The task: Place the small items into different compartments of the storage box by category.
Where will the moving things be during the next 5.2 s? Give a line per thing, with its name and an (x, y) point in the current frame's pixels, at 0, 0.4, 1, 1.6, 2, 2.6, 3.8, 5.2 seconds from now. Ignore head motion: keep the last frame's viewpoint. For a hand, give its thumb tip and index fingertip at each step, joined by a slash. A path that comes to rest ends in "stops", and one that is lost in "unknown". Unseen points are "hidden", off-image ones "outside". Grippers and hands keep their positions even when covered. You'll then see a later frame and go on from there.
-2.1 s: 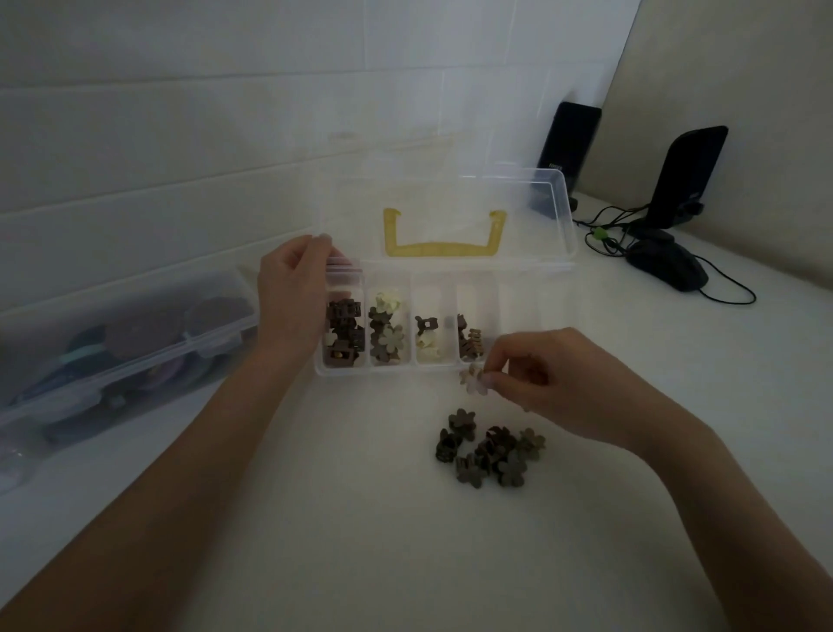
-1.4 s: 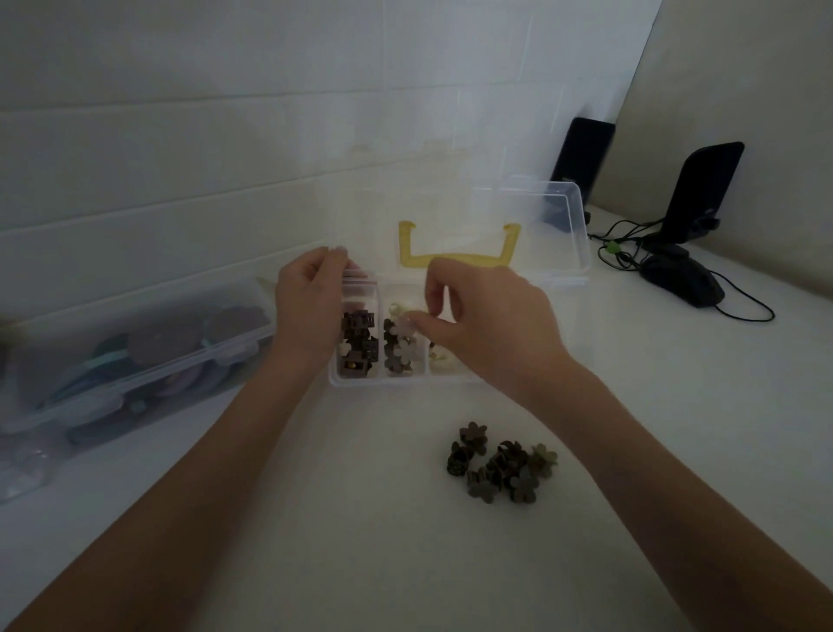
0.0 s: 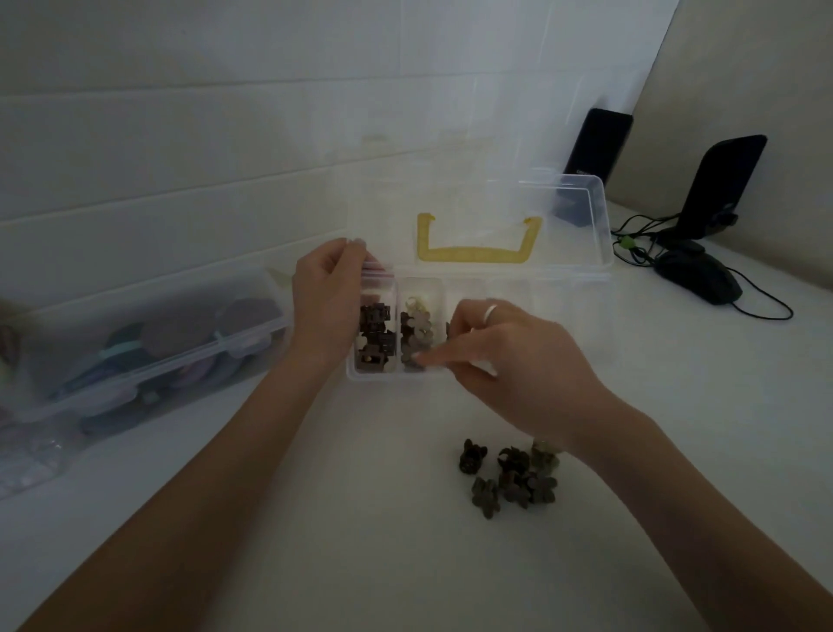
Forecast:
dark brown flower hair clip: (471, 456) (471, 456) (470, 411) (599, 294) (573, 353) (573, 353) hidden hidden
tan flower hair clip: (544, 457) (544, 457) (544, 457) (544, 457) (544, 457) (534, 436) (555, 299) hidden
dark olive flower hair clip: (513, 461) (513, 461) (513, 461) (513, 461) (513, 461) (513, 461) (513, 461) (494, 416)
right hand: (445, 363)/(411, 357) (475, 419)/(444, 393) (454, 434)/(449, 404) (587, 305)/(602, 277) (572, 312)/(568, 312) (517, 432)/(520, 424) (542, 308)/(568, 292) (491, 429)/(498, 409)

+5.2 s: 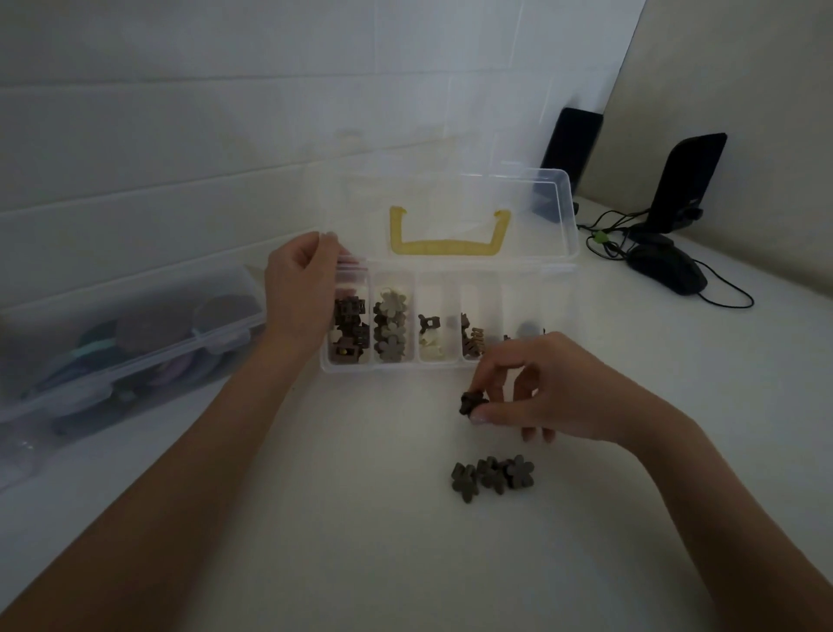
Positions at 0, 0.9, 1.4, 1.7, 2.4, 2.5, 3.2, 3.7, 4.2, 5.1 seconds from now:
dark olive flower hair clip: (471, 403) (389, 287) stops
grey-brown flower hair clip: (465, 481) (465, 481) (464, 468) (430, 419) (386, 314) (387, 318) hidden hidden hidden hidden
grey-brown flower hair clip: (492, 474) (492, 474) (490, 462) (458, 419) (459, 427) (459, 427) (460, 422) (442, 380) (388, 304) hidden
grey-brown flower hair clip: (518, 472) (518, 472) (516, 460) (481, 426) (475, 439) (475, 439) (475, 439) (475, 439) (475, 439) (465, 399)
right hand: (469, 415)/(475, 397) (410, 283)/(398, 272) (458, 497)/(434, 436) (425, 431)/(419, 406) (391, 315)/(388, 309) (403, 311)/(386, 296) (440, 431)/(429, 401) (442, 376)/(414, 367) (389, 299)/(383, 287) (430, 409)/(458, 384)

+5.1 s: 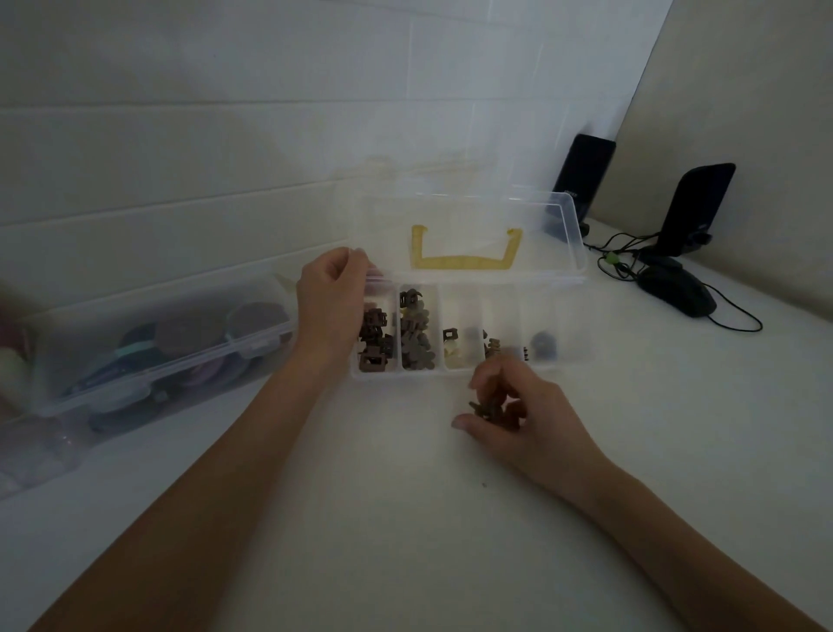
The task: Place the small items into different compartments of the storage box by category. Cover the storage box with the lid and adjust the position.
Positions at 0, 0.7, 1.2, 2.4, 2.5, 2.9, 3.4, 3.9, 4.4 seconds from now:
clear compartment box with yellow handle: (469, 323) (469, 323) (469, 323) (475, 324) (477, 326) (487, 348) (485, 352) (488, 363) (484, 367)
grey-brown flower hair clip: (488, 410) (474, 381) (416, 299) hidden hidden hidden hidden hidden hidden
left hand: (355, 252)/(375, 276) (356, 250)/(375, 276) (354, 249)/(373, 273) (362, 254)/(384, 270) (373, 256)/(392, 266) (345, 266)/(373, 297) (400, 313)/(400, 266) (426, 349)/(404, 317) (430, 374)/(387, 317)
right hand: (452, 419)/(480, 395) (462, 394)/(457, 374) (411, 308)/(432, 301) (597, 261)/(575, 261) (609, 261)/(573, 263) (630, 277)/(596, 312) (579, 326)/(592, 299) (576, 340)/(579, 321) (545, 377)/(583, 340)

